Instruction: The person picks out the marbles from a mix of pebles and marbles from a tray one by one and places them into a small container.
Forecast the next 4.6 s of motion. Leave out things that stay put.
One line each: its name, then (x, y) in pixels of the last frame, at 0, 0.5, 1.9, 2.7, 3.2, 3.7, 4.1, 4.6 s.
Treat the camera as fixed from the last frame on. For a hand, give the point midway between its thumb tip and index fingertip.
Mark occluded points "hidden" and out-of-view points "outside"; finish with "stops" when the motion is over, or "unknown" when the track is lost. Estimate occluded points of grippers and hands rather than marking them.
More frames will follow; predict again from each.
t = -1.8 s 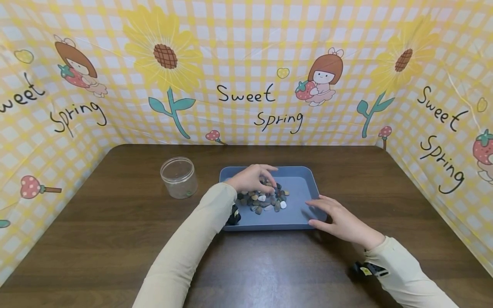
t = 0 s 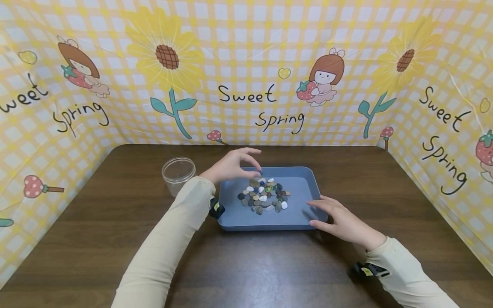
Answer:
blue glass marble: (260, 173) (254, 170) (204, 164) (187, 165) (186, 171) hidden hidden hidden
left hand: (251, 174) (244, 170) (195, 166) (180, 167) (179, 172) (180, 171) (192, 166) (219, 167)

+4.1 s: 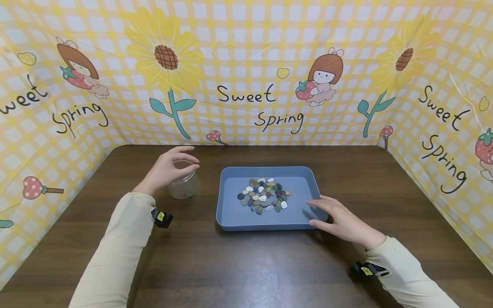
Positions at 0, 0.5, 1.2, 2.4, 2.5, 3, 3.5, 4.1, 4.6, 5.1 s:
left hand: (191, 166) (218, 167) (249, 173) (269, 191) (270, 192) (271, 196) stops

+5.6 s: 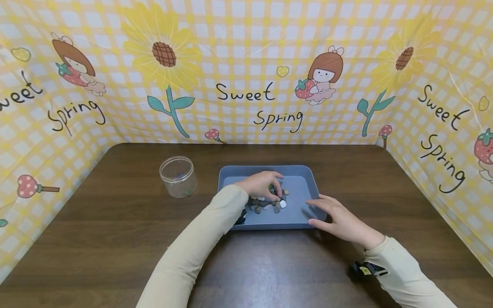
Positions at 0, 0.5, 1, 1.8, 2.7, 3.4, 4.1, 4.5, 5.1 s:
clear greenish glass marble: (280, 198) (280, 196) (280, 191) (278, 183) (272, 176) (262, 169) (251, 164) (240, 161) (220, 158)
left hand: (270, 199) (270, 196) (270, 191) (268, 183) (262, 176) (252, 171) (241, 165) (230, 162) (211, 158)

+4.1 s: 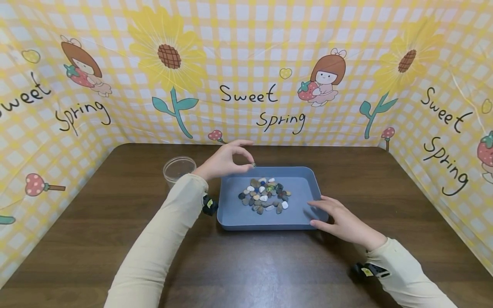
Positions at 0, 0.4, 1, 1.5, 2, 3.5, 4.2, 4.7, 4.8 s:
clear greenish glass marble: (253, 165) (243, 162) (223, 159) (205, 155) (193, 158) (190, 166) hidden hidden hidden
left hand: (244, 166) (233, 163) (214, 159) (196, 156) (185, 159) (183, 166) (220, 158) (248, 169) (252, 171)

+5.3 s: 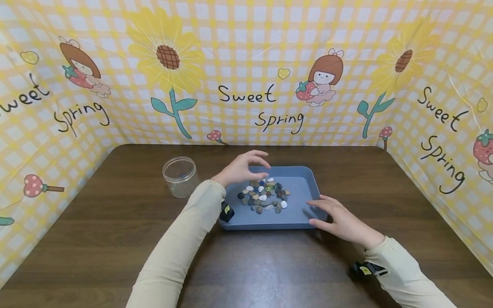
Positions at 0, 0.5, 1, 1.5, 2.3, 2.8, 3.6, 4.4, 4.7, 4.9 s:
dark glass marble: (269, 195) (269, 195) (269, 195) (270, 194) (270, 194) (270, 193) (270, 190) (269, 184) (268, 183) (266, 180)
left hand: (259, 173) (261, 184) (262, 191) (261, 194) (261, 194) (261, 194) (261, 191) (260, 185) (258, 183) (255, 181)

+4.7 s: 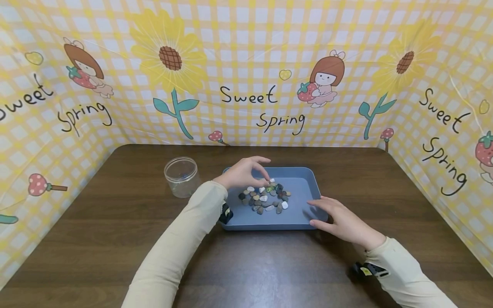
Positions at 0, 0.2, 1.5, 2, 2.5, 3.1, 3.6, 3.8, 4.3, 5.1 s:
dark glass marble: (270, 183) (267, 180) (231, 164) (217, 160) (199, 158) (190, 161) (190, 166) (190, 169) hidden hidden
left hand: (259, 183) (257, 181) (222, 167) (208, 162) (192, 159) (182, 162) (183, 168) (183, 170) (185, 168) (217, 161)

